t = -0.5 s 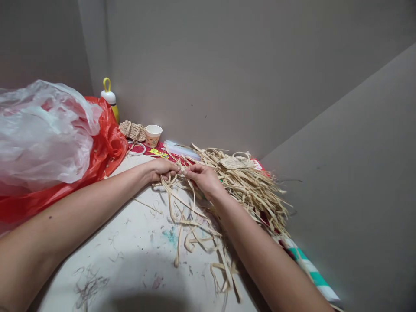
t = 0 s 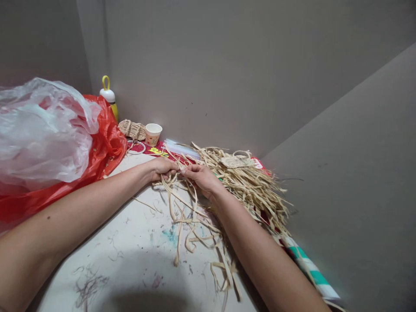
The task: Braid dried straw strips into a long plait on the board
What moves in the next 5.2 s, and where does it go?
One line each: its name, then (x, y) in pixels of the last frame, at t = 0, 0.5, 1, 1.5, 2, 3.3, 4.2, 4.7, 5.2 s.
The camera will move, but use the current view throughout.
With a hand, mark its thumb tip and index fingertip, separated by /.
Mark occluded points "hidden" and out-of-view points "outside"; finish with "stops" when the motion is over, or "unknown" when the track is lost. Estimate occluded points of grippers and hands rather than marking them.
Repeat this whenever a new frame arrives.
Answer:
straw plait with loose strands: (178, 176) (179, 176) (179, 176) (180, 176) (176, 176) (176, 174) (174, 169) (175, 170) (172, 171)
right hand: (180, 172)/(185, 175) (179, 171)/(186, 173) (181, 169)/(183, 174) (182, 170)/(185, 175) (160, 229)/(156, 209) (197, 207)/(191, 193) (175, 166)/(177, 171) (176, 159)/(181, 168) (173, 161)/(183, 173)

